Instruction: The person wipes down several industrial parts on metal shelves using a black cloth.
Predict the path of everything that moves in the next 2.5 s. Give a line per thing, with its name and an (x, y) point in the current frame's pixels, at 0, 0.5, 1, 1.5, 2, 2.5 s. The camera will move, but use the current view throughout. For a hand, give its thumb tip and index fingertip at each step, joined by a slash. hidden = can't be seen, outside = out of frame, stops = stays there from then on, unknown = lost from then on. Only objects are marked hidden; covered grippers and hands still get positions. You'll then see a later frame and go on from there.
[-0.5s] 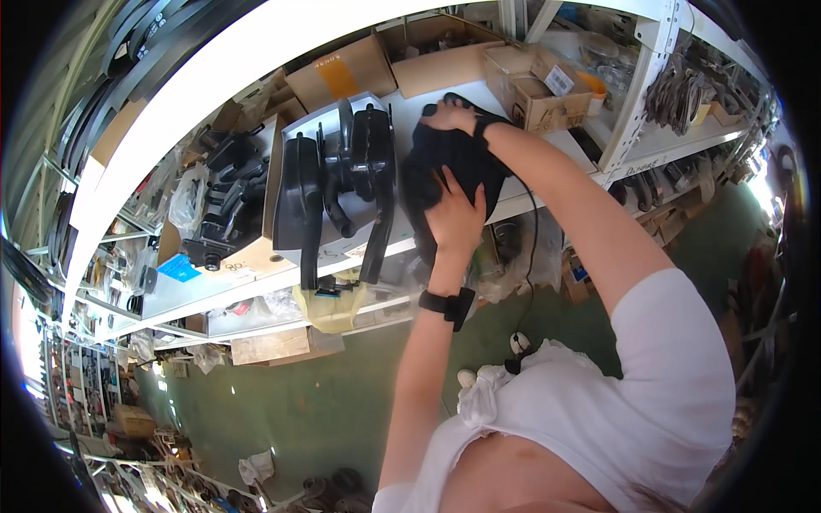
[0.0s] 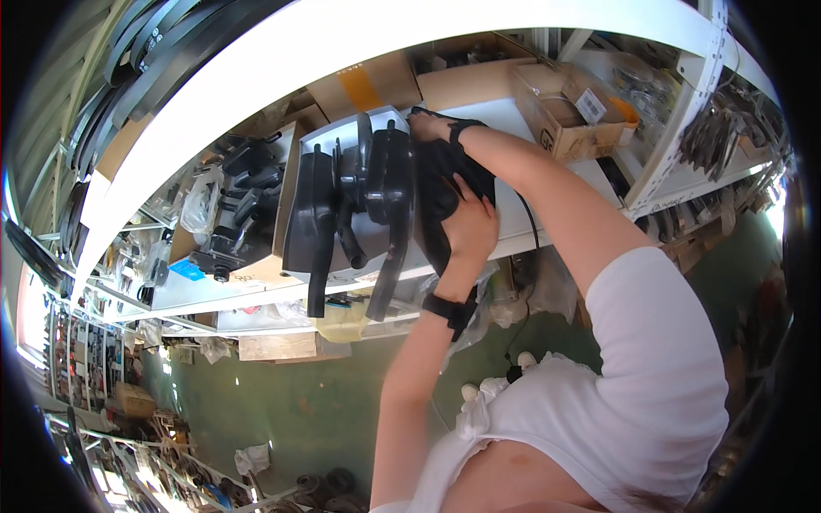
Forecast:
black cloth: (446, 171) (446, 166) (464, 161) (461, 165) (476, 201) (445, 175)
left hand: (487, 201)/(456, 177) (479, 200)/(460, 182) (490, 205)/(475, 184) (487, 199)/(474, 176) (500, 241)/(500, 211) (479, 205)/(469, 183)
right hand: (405, 139)/(410, 126) (403, 134)/(410, 120) (443, 126)/(456, 108) (428, 143)/(437, 125) (447, 182)/(450, 156) (407, 166)/(410, 142)

